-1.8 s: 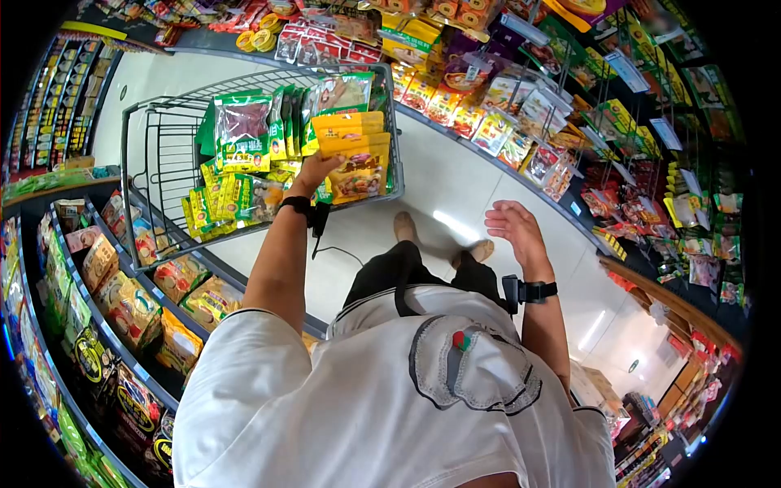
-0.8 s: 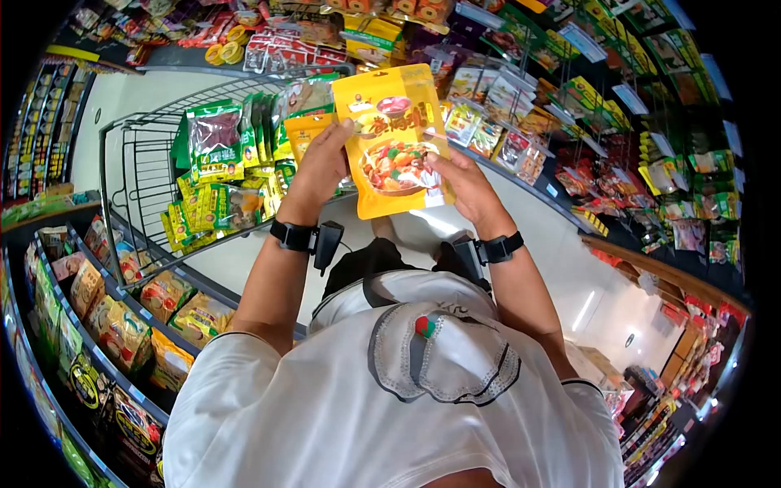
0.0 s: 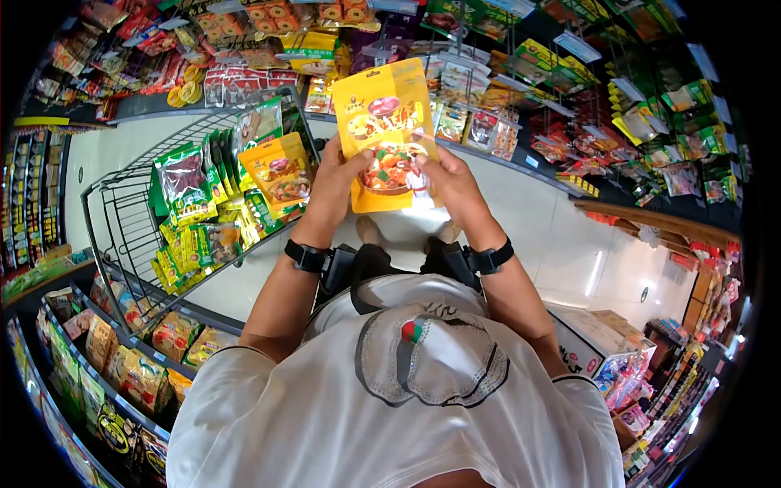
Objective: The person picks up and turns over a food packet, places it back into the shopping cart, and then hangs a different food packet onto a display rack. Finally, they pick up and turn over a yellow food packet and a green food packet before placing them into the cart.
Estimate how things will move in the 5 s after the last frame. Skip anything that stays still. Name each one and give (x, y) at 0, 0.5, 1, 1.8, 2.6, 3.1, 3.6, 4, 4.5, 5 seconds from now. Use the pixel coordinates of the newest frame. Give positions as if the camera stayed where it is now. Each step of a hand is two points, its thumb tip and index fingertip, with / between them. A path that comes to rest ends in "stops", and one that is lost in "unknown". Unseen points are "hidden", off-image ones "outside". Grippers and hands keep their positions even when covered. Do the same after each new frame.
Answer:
yellow seasoning packet: (387, 137) (427, 124) (507, 131) (542, 164) (515, 158) (515, 137) (517, 131) (512, 115) (511, 98) (511, 98)
left hand: (369, 151)/(361, 131) (404, 123)/(447, 119) (463, 129)/(505, 138) (515, 165)/(509, 163) (486, 151)/(483, 154) (489, 134)/(486, 133) (490, 127)/(486, 125) (477, 129)/(471, 127) (442, 195)/(434, 195) (433, 205)/(427, 201)
right hand: (418, 158)/(410, 142) (439, 195)/(409, 176) (491, 195)/(464, 180) (543, 180)/(524, 174) (515, 157)/(508, 157) (513, 138)/(508, 141) (517, 129)/(511, 134) (511, 115)/(504, 116) (511, 128)/(512, 128) (462, 210)/(455, 214)

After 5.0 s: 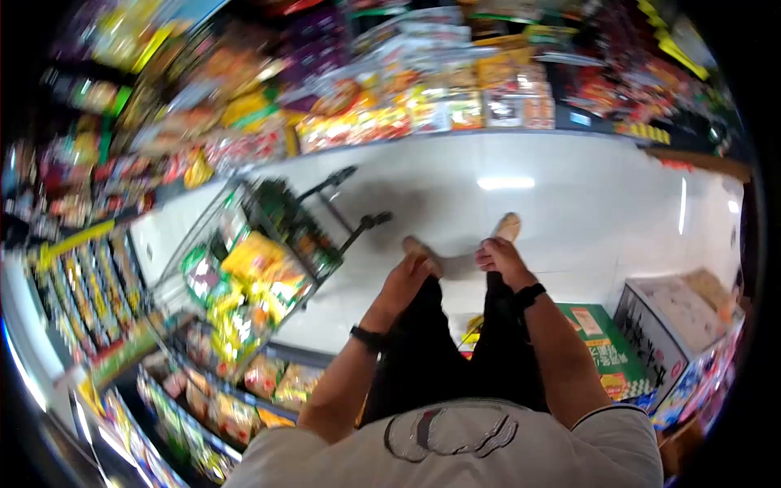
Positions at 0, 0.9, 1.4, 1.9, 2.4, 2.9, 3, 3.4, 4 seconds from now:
yellow seasoning packet: (261, 265) (270, 275) (227, 298) (233, 298) (294, 276) (251, 280) (273, 264) (301, 293) (430, 260)
left hand: (428, 266)/(425, 256) (251, 269)/(247, 260) (224, 306)/(228, 298) (211, 295)/(220, 280) (281, 292)/(286, 264) (276, 274)/(324, 253) (268, 278)/(325, 272) (307, 323)/(375, 302) (416, 293)/(498, 275)
right hand: (486, 241)/(481, 245) (364, 270)/(367, 270) (318, 286)/(326, 280) (262, 316)/(265, 294) (316, 292)/(328, 276) (272, 396)/(265, 352) (277, 413)/(267, 376) (313, 432)/(295, 397) (415, 430)/(392, 388)

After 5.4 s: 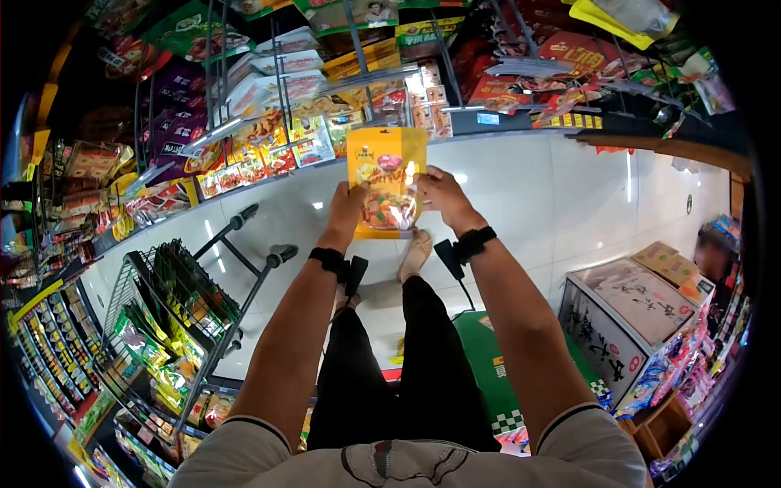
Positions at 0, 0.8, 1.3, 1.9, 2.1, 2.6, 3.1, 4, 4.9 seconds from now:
yellow seasoning packet: (387, 182) (374, 142) (375, 137) (365, 92) (365, 81) (366, 75) (366, 75) hidden hidden
wire shopping cart: (174, 332) (174, 332) (174, 332) (174, 332) (174, 332) (174, 332) (174, 332) (162, 359) (165, 379)
left hand: (367, 185)/(365, 189) (358, 154)/(355, 155) (360, 147)/(355, 148) (353, 117)/(343, 112) (351, 112)/(348, 103) (351, 235)/(344, 244) (310, 321)/(311, 328) (218, 405)/(208, 398) (247, 384)/(238, 375)
right hand: (416, 176)/(411, 175) (404, 138)/(399, 139) (404, 130)/(399, 130) (390, 87)/(391, 86) (389, 83)/(396, 79) (426, 196)/(424, 199) (488, 287)/(480, 286) (253, 403)/(253, 390) (222, 407)/(225, 393)

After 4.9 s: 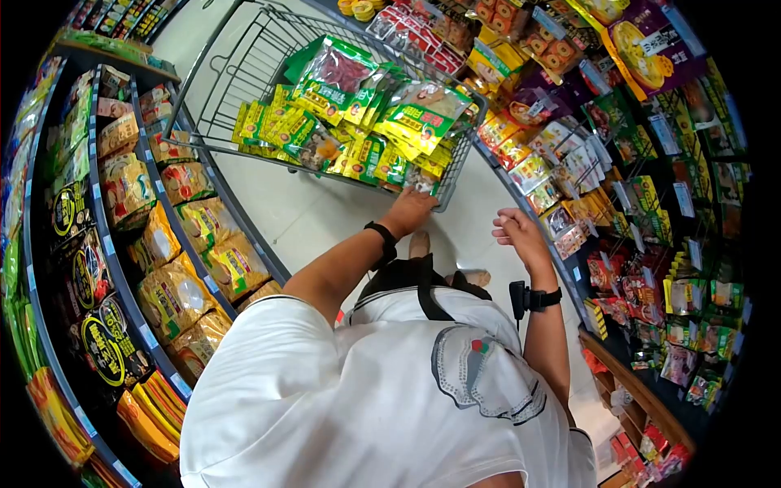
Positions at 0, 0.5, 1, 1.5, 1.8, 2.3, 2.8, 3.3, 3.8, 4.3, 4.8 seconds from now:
green packet of dried chilies: (333, 78) (333, 78) (333, 78) (348, 98) (344, 84) (446, 173) (476, 180) (498, 184) (504, 163) (544, 194) (587, 221)
wire shopping cart: (330, 110) (335, 129) stops
left hand: (430, 215)/(434, 204) (426, 211)/(425, 207) (344, 147)/(347, 151) (344, 132)/(344, 138) (346, 99)/(342, 104) (407, 114)/(413, 115) (457, 131)/(467, 133) (485, 161)/(481, 141) (513, 177)/(537, 187) (554, 200)/(580, 222) (606, 237)/(617, 268)
right hand: (504, 219)/(499, 214) (466, 219)/(466, 206) (471, 226)/(472, 217) (478, 220)/(476, 215) (480, 205)/(477, 202) (475, 178)/(476, 160) (507, 181)/(498, 175) (541, 184)/(528, 177) (550, 236)/(524, 212) (591, 279)/(568, 258) (623, 317)/(606, 295)

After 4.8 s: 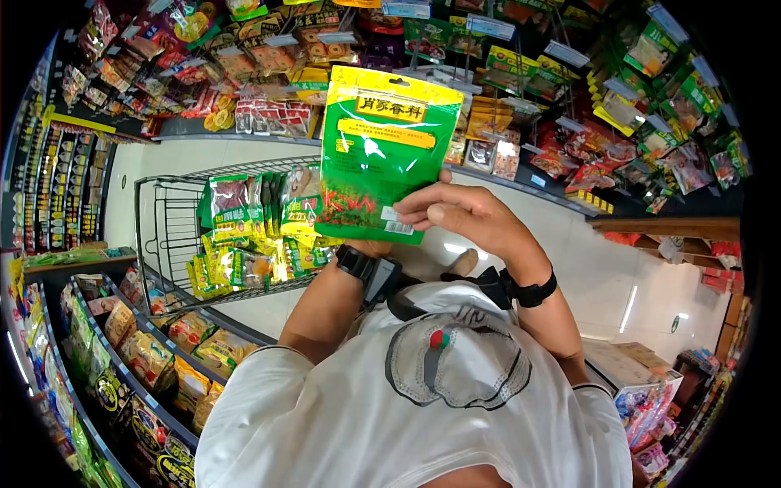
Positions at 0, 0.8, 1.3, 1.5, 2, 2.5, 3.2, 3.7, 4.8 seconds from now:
green packet of dried chilies: (386, 155) (374, 149) (393, 130) (390, 129) (380, 134) (390, 133) (423, 133) (533, 160) (557, 165)
left hand: (384, 157)/(435, 165) (375, 148)/(415, 147) (387, 130)/(431, 134) (385, 129)/(429, 129) (378, 129)/(423, 132) (404, 134)/(431, 134) (408, 136)/(440, 140) (471, 157)/(480, 165) (516, 163)/(513, 161)
right hand: (432, 211)/(407, 207) (441, 191)/(415, 190) (465, 178)/(439, 176) unknown

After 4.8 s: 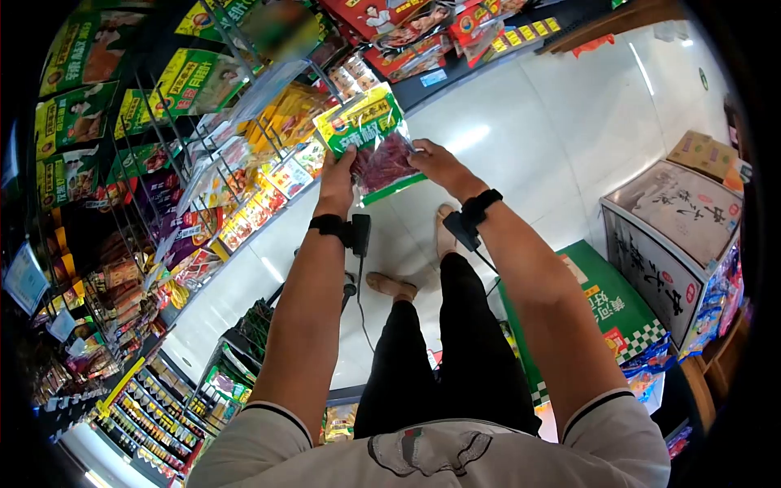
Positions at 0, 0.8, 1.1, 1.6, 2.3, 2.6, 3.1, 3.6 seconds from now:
green packet of dried chilies: (370, 143) (364, 105) (368, 102) (349, 85) (290, 81) hidden hidden hidden
left hand: (353, 146)/(351, 142) (340, 130)/(335, 121) (340, 125)/(336, 117) (330, 115)/(320, 107) (351, 297)/(358, 297) (285, 360)/(291, 353) (263, 403)/(267, 399) (250, 395)/(257, 393)
right hand: (409, 157)/(411, 147) (400, 133)/(395, 136) (404, 131)/(399, 125) (413, 141)/(409, 133) (419, 256)/(413, 255) (319, 351)/(323, 344) (266, 404)/(273, 399) (263, 418)/(269, 412)

